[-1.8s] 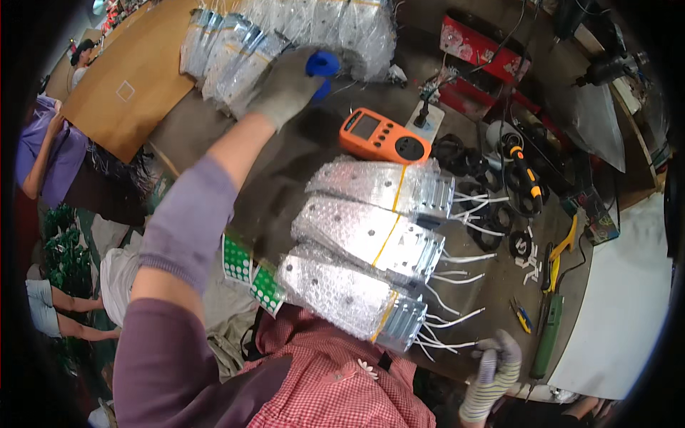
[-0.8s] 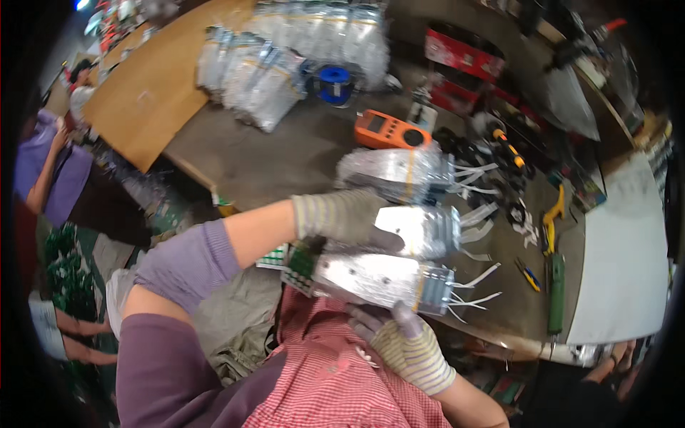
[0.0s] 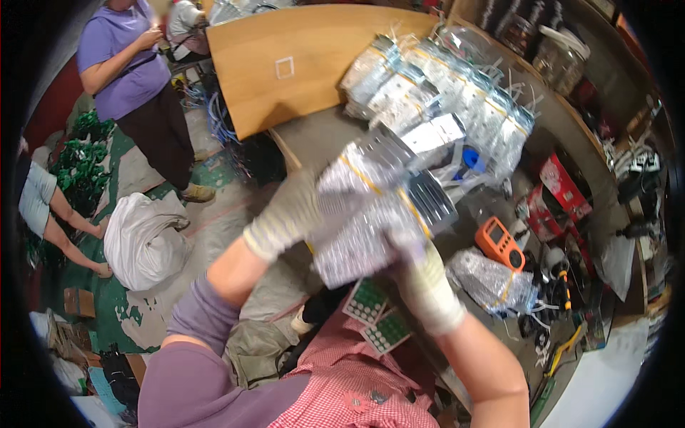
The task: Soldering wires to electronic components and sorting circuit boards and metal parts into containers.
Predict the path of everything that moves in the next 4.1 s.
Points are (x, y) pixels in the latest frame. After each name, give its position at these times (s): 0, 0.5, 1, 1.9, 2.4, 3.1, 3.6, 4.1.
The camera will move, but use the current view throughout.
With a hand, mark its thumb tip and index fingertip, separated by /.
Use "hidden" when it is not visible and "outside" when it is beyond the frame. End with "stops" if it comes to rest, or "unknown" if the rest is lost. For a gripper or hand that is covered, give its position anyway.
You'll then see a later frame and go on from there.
bubble-wrapped bundle of metal parts: (383, 230) (329, 152) (324, 134) stops
bubble-wrapped bundle of metal parts: (362, 174) (313, 118) (300, 112) stops
bubble-wrapped bundle of metal parts: (492, 284) (492, 284) (492, 284) (498, 290) (494, 289) (359, 177) (344, 176) (344, 176)
yellow-handled brush: (569, 342) (569, 342) (569, 342) (569, 342) (569, 342) (584, 347) (516, 422) (513, 421)
left hand: (361, 204)/(352, 169) (317, 125)/(303, 122) (301, 139)/(300, 110) (474, 290)/(484, 258) (460, 299)/(482, 269) (345, 206)/(348, 171) (331, 194)/(336, 155) (405, 268)/(420, 250)
right hand: (392, 238)/(383, 222) (335, 136)/(330, 148) (305, 147)/(314, 135) (547, 372)/(552, 367) (553, 362)/(571, 348) (577, 357)/(586, 346) (526, 400)/(528, 399) (534, 403)/(534, 400)

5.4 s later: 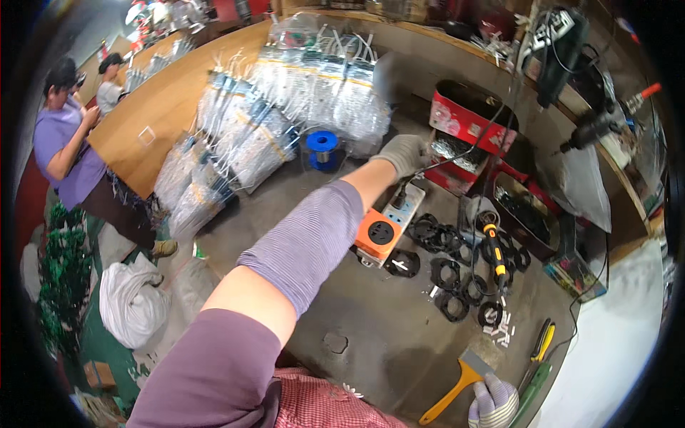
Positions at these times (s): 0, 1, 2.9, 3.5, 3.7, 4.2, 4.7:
small silver component: hidden (241, 223) (85, 366) (101, 408) (107, 418) hidden outside
left hand: (427, 160)/(421, 157) (240, 258)/(250, 258) (73, 346)/(79, 348) unknown
right hand: (481, 397)/(479, 383) (293, 305)/(289, 289) (77, 336)/(81, 335) (81, 381)/(85, 387) unknown

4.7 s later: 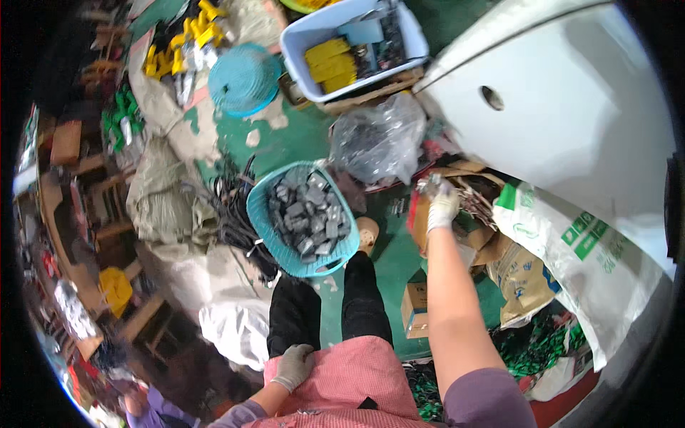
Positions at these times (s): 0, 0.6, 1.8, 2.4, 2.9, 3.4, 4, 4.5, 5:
small silver component: (430, 184) (394, 220) hidden hidden hidden hidden hidden hidden hidden
turquoise basket of grey metal parts: (304, 218) (304, 218) (287, 207) (299, 215) stops
green circuit board with red wires: hidden hidden (455, 222) (455, 222) (455, 222) (455, 222) (462, 223) (483, 241) (440, 257)
left hand: (315, 354)/(313, 346) (325, 346)/(325, 336) (265, 222)/(261, 222) (396, 309)/(398, 291) (433, 296)/(435, 280) (427, 293)/(428, 279) (432, 295)/(433, 281) (435, 280)/(433, 269) (426, 271)/(429, 260)
right hand: (445, 182)/(444, 178) (398, 205)/(401, 200) (331, 254)/(344, 235) (470, 237)/(473, 227) (475, 215)/(483, 204) (466, 221)/(469, 211) (464, 224)/(474, 213) (475, 257)/(479, 252) (447, 272)/(450, 264)

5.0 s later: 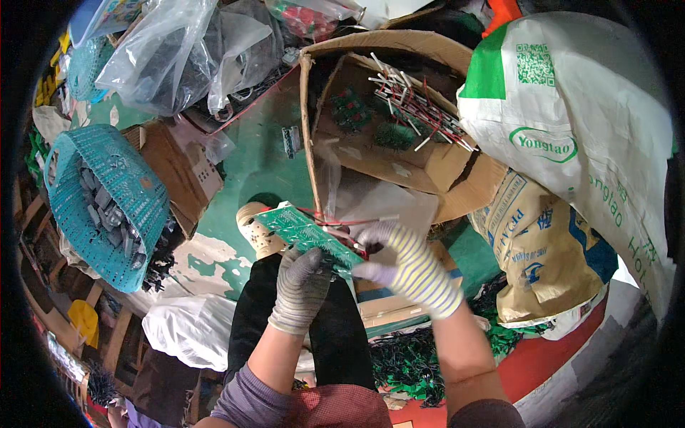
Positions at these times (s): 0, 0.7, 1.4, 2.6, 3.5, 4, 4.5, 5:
green circuit board with red wires: (310, 238) (285, 233) (289, 234) (238, 209) hidden hidden hidden hidden
green circuit board with red wires: (417, 108) (409, 102) (415, 107) (303, 254) (283, 239) (291, 236) stops
left hand: (313, 259)/(323, 232) (288, 247)/(295, 232) (290, 245)/(298, 230) (246, 243)/(300, 216) (281, 242)/(305, 223) (279, 239)/(299, 222) (261, 240)/(284, 222) (271, 242)/(292, 221)
right hand: (361, 255)/(368, 237) (409, 119)/(410, 103) (432, 129)/(435, 111) (348, 262)/(356, 217) (344, 271)/(319, 240) (369, 265)/(342, 247) (373, 267)/(368, 239) (376, 249)/(371, 227)

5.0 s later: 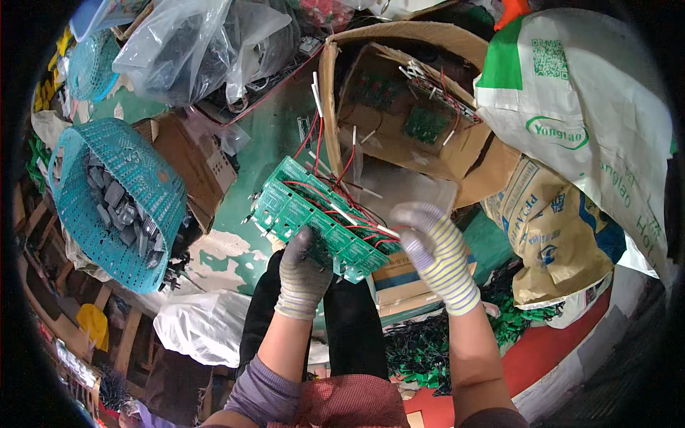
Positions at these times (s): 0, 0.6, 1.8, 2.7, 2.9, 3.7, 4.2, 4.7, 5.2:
turquoise basket of grey metal parts: (118, 203) (118, 203) (118, 203) (118, 203) (118, 203) (118, 203) (118, 203) (153, 167) (115, 210)
green circuit board with red wires: (321, 221) (298, 217) (271, 278) (248, 394) (249, 396) (238, 407) (232, 402) (219, 392) (230, 389)
small rectangular metal part: (306, 131) (306, 131) hidden (324, 305) (350, 311) (341, 320) (281, 310) hidden hidden
left hand: (300, 231)/(318, 210) (286, 227)/(309, 204) (281, 285)/(282, 271) (246, 393)/(262, 384) (240, 397)/(254, 385) (251, 393)/(259, 380) (250, 390)/(258, 378) (238, 388)/(245, 373) (252, 382)/(262, 364)
right hand: (405, 235)/(399, 213) (384, 201)/(381, 186) (303, 159)/(306, 154) (323, 308)/(334, 273) (348, 311)/(362, 282) (342, 342)/(348, 299) (287, 322)/(291, 296) (249, 214)/(254, 220) (209, 228)/(201, 226)

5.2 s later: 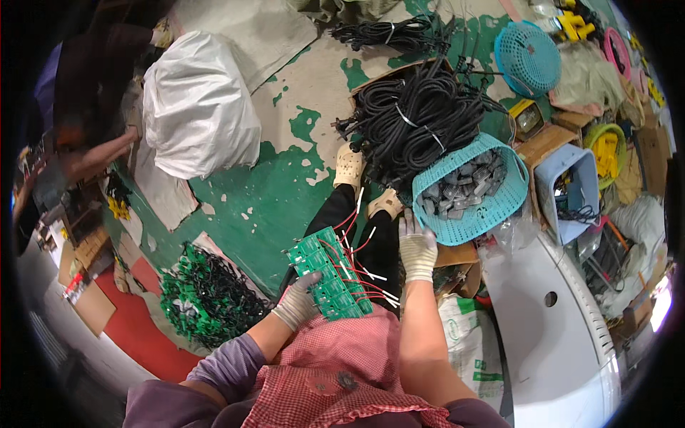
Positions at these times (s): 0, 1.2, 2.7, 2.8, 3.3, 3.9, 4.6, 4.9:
turquoise basket of grey metal parts: (469, 189) (492, 261) hidden hidden hidden hidden hidden hidden
green circuit board with red wires: (330, 275) (298, 226) hidden hidden hidden hidden hidden hidden
left hand: (318, 273)/(329, 268) (288, 216)/(306, 205) unknown
right hand: (428, 227)/(421, 210) (478, 300)/(467, 290) unknown

